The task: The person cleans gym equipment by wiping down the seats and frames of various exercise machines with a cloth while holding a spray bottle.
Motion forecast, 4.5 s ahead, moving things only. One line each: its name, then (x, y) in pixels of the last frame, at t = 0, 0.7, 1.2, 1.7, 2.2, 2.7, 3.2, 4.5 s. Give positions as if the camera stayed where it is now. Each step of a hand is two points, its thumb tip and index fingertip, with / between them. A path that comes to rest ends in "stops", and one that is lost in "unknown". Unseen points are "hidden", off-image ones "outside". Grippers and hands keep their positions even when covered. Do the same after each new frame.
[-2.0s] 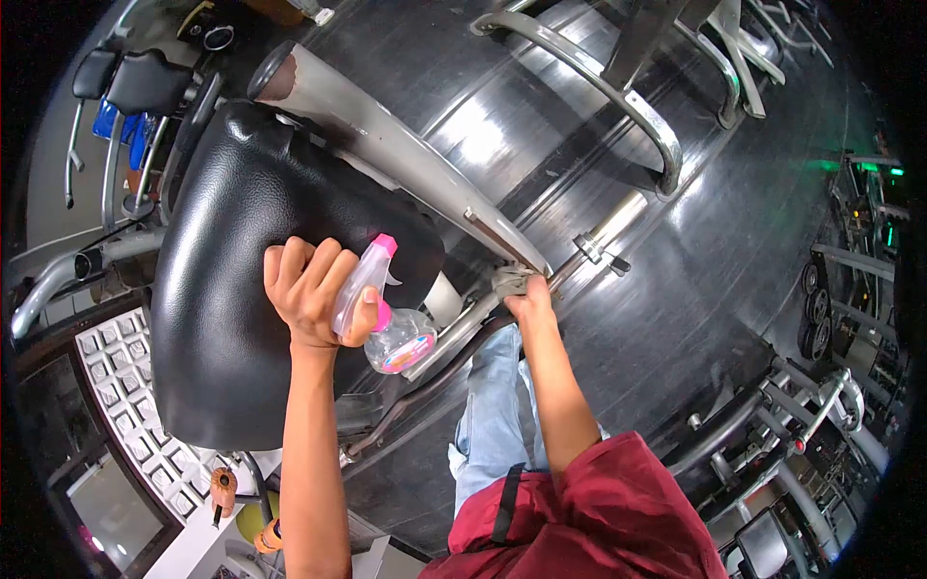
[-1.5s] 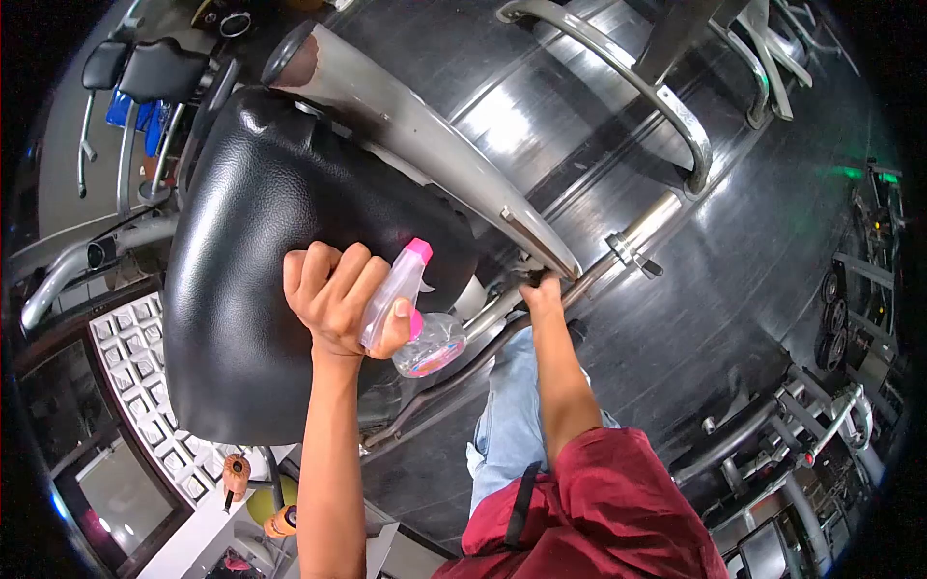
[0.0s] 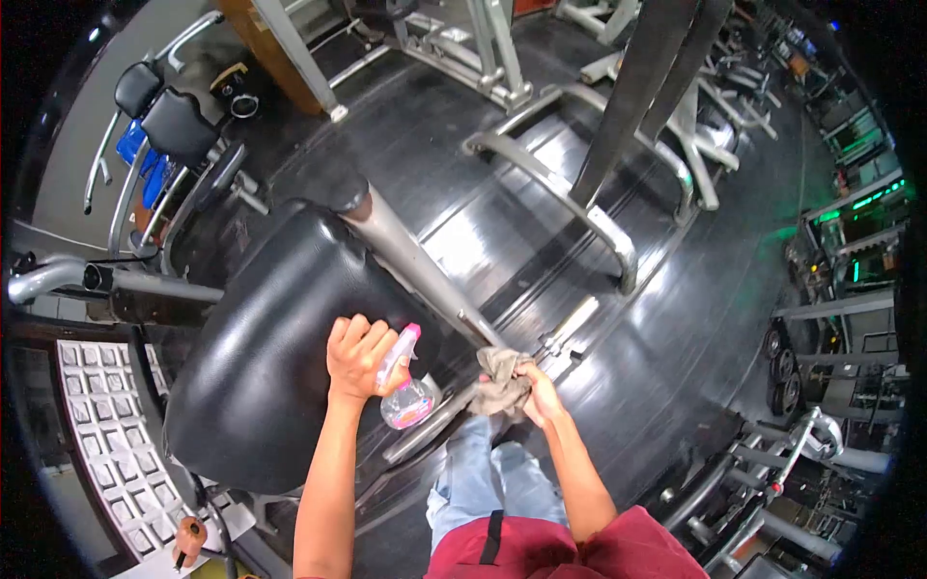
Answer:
clear spray bottle with pink nozzle: (406, 389) (399, 382) (384, 361) (418, 303) (427, 304) (372, 301) stops
beige cleaning cloth: (500, 382) (516, 383) (503, 320) (526, 260) (529, 247) (414, 207) (393, 198) (408, 223)
left hand: (406, 356)/(387, 344) (409, 352)/(412, 329) (382, 317)/(391, 310) (400, 246)/(390, 257) (387, 250)/(387, 264) (320, 231)/(342, 232) (319, 240)/(346, 236) (311, 246)/(343, 248)
right hand: (517, 364)/(493, 356) (535, 349)/(520, 328) (507, 292)/(495, 279) (511, 241)/(495, 222) (522, 211)/(493, 214) (418, 214)/(409, 194) (395, 203)/(385, 189) (403, 221)/(402, 215)

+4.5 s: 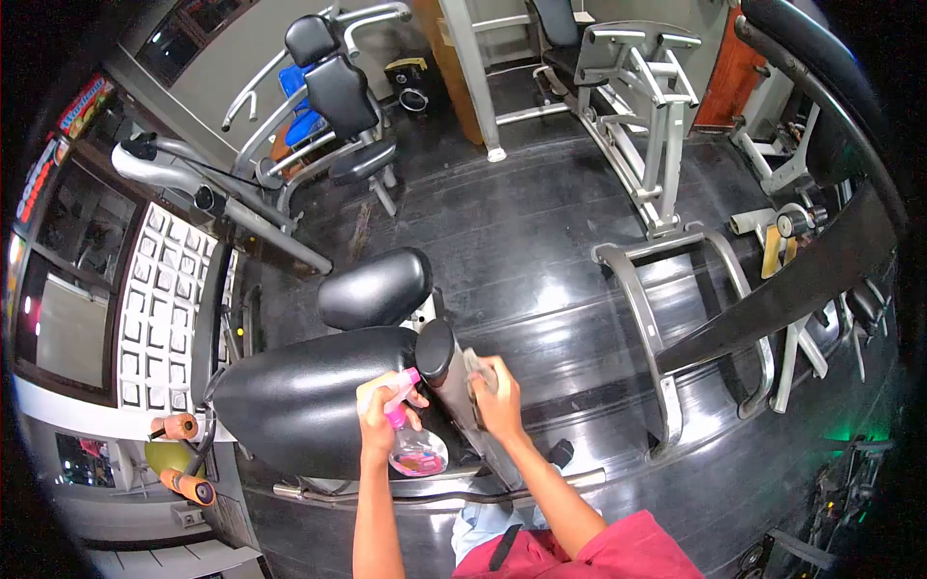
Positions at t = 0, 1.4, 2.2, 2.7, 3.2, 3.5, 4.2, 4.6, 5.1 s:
clear spray bottle with pink nozzle: (413, 439) (438, 475) (442, 469) (441, 466) (442, 466) (442, 467) (458, 494) (464, 496) (468, 497)
beige cleaning cloth: (479, 373) (491, 429) (482, 384) (493, 411) (500, 418) (494, 405) (499, 430) (509, 454) (507, 448)
left hand: (387, 381)/(412, 388) (430, 445)/(446, 444) (431, 449)/(447, 445) (432, 448)/(449, 444) (432, 447)/(448, 443) (432, 446)/(448, 442) (458, 473)/(466, 470) (468, 487)/(474, 484) (478, 490)/(477, 489)
right hand: (475, 371)/(479, 362) (486, 426)/(494, 412) (486, 384)/(486, 374) (493, 402)/(491, 399) (498, 419)/(497, 405) (492, 401)/(501, 393) (492, 433)/(501, 417) (507, 447)/(513, 433) (509, 440)/(510, 426)

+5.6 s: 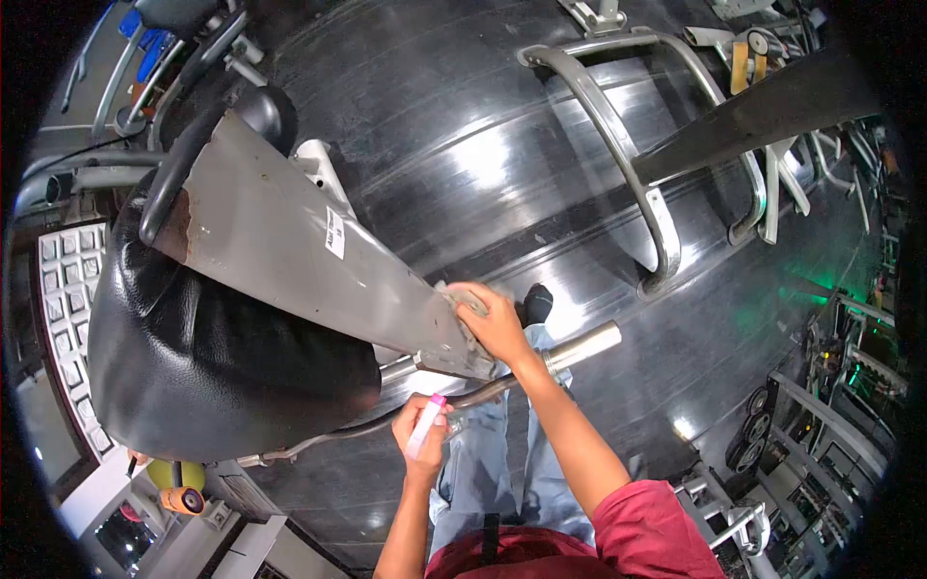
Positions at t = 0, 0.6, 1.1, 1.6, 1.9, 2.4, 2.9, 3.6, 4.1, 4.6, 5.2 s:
clear spray bottle with pink nozzle: (433, 424) (440, 421) (444, 426) (447, 427) (450, 429) (447, 432) (448, 431) (452, 431) (441, 466) (449, 540) (647, 561)
beige cleaning cloth: (462, 308) (474, 324) (465, 319) (486, 325) (461, 316) (464, 307) (485, 322) (488, 322) (465, 373) (643, 444) (746, 439)
left hand: (441, 411)/(440, 403) (447, 407)/(446, 403) (441, 407)/(444, 407) (437, 406)/(442, 406) (442, 407)/(446, 408) (439, 410)/(443, 408) (442, 410)/(446, 408) (446, 410)/(451, 410) (429, 442)/(433, 430) (458, 515)/(470, 498) (676, 546)/(678, 523)
right hand: (457, 302)/(451, 283) (466, 328)/(466, 303) (453, 333)/(455, 302) (484, 327)/(490, 322) (457, 312)/(464, 296) (459, 297)/(460, 293) (477, 317)/(488, 315) (476, 329)/(489, 320) (476, 356)/(462, 334) (689, 417)/(650, 395) (758, 443)/(747, 410)

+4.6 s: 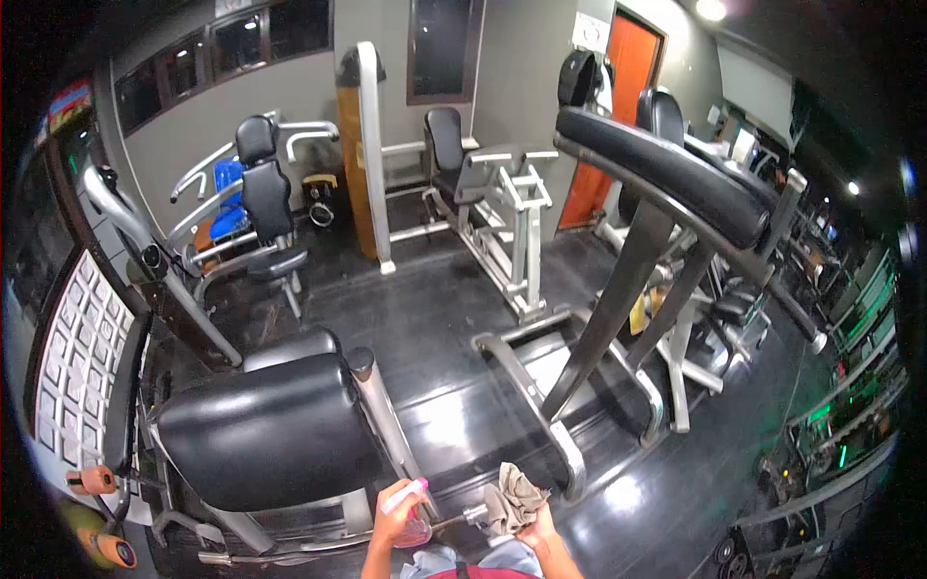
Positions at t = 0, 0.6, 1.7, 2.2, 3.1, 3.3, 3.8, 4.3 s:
clear spray bottle with pink nozzle: (410, 518) (523, 542) (516, 402) (455, 366) (409, 329) (397, 325) (328, 315) (282, 305)
beige cleaning cloth: (511, 501) (596, 503) (587, 382) (545, 331) (417, 278) (408, 274) (383, 252) (332, 244)
left hand: (417, 490)/(422, 492) (522, 509)/(524, 507) (511, 371)/(516, 377) (448, 341)/(452, 347) (380, 320)/(385, 322) (367, 317)/(372, 318) (303, 305)/(308, 307) (265, 296)/(270, 298)
right hand: (530, 481)/(507, 475) (603, 501)/(587, 488) (596, 376)/(580, 370) (544, 329)/(532, 328) (416, 279)/(405, 284) (404, 273)/(395, 280) (370, 246)/(371, 254) (322, 240)/(323, 246)

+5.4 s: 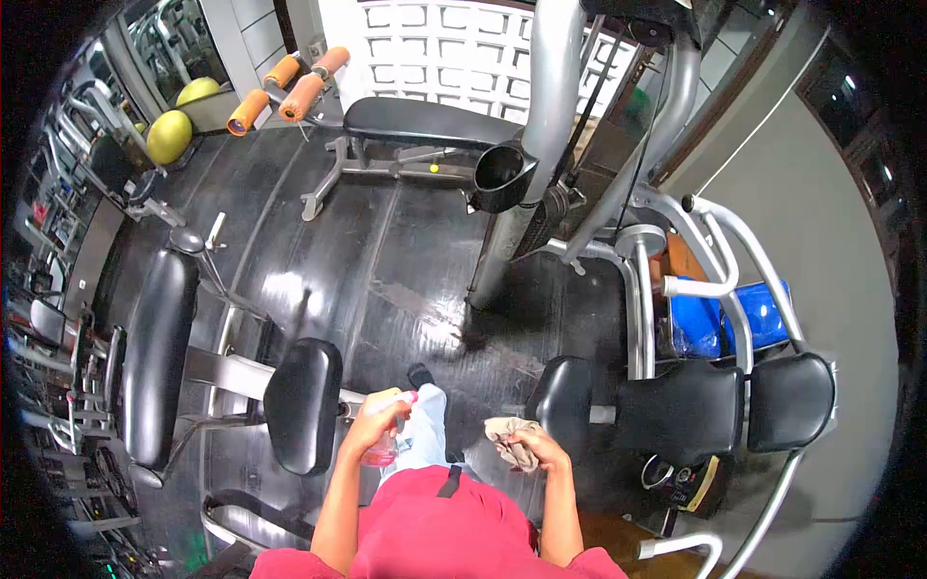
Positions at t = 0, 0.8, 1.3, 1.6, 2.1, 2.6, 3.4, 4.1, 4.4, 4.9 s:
clear spray bottle with pink nozzle: (382, 437) (333, 305) (287, 317) (284, 304) (326, 354) (316, 420) (297, 432) (295, 412) stops
beige cleaning cloth: (511, 441) (433, 279) (349, 240) (315, 225) (279, 279) (265, 365) (273, 406) (272, 411) (269, 449) (272, 442)
left hand: (410, 396)/(407, 413) (350, 274)/(352, 283) (288, 290)/(294, 292) (269, 284)/(277, 288) (290, 366)/(300, 360) (295, 436)/(302, 429) (289, 461)/(295, 447) (307, 460)/(300, 444) stops
right hand: (509, 434)/(497, 429) (425, 279)/(422, 281) (343, 240)/(344, 247) (306, 228)/(309, 234) (274, 285)/(278, 294) (262, 379)/(269, 380) (263, 415)/(273, 414) (261, 423)/(271, 424) (269, 457)/(268, 458) (274, 449)/(271, 450)

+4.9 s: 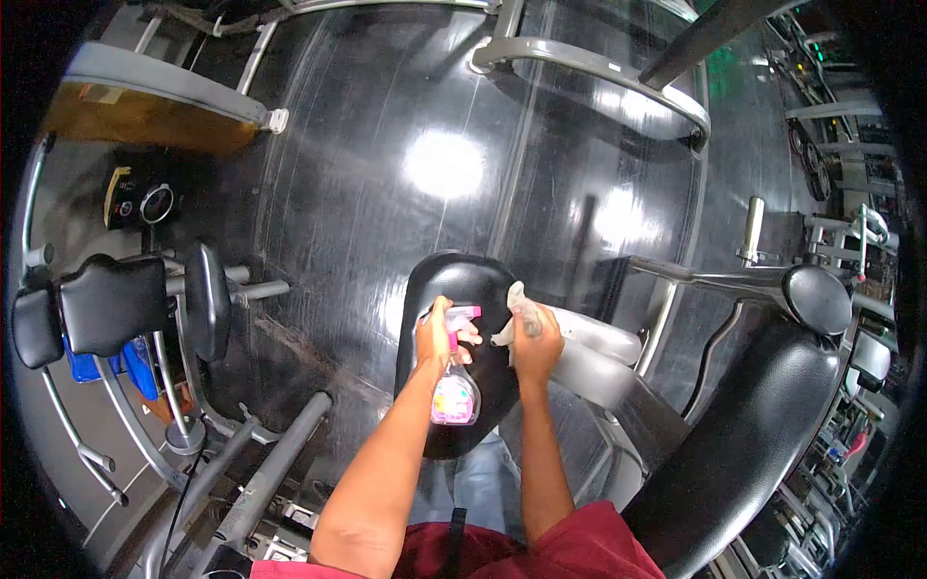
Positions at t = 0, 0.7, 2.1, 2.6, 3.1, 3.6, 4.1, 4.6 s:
clear spray bottle with pink nozzle: (455, 379) (455, 380) (432, 392) (379, 341) stops
beige cleaning cloth: (519, 317) (519, 296) (546, 364) (541, 357) (518, 289) (521, 308) (498, 321) (473, 278)
left hand: (443, 294)/(466, 312) (446, 294)/(460, 305) (442, 312)/(460, 327) (403, 317)/(394, 310) (414, 315)/(399, 307) stops
right hand: (516, 304)/(528, 297) (519, 279)/(527, 276) (544, 346)/(554, 331) (541, 334)/(551, 326) (509, 274)/(520, 267) (515, 298)/(523, 287) (492, 317)/(497, 301) (469, 277)/(473, 260)

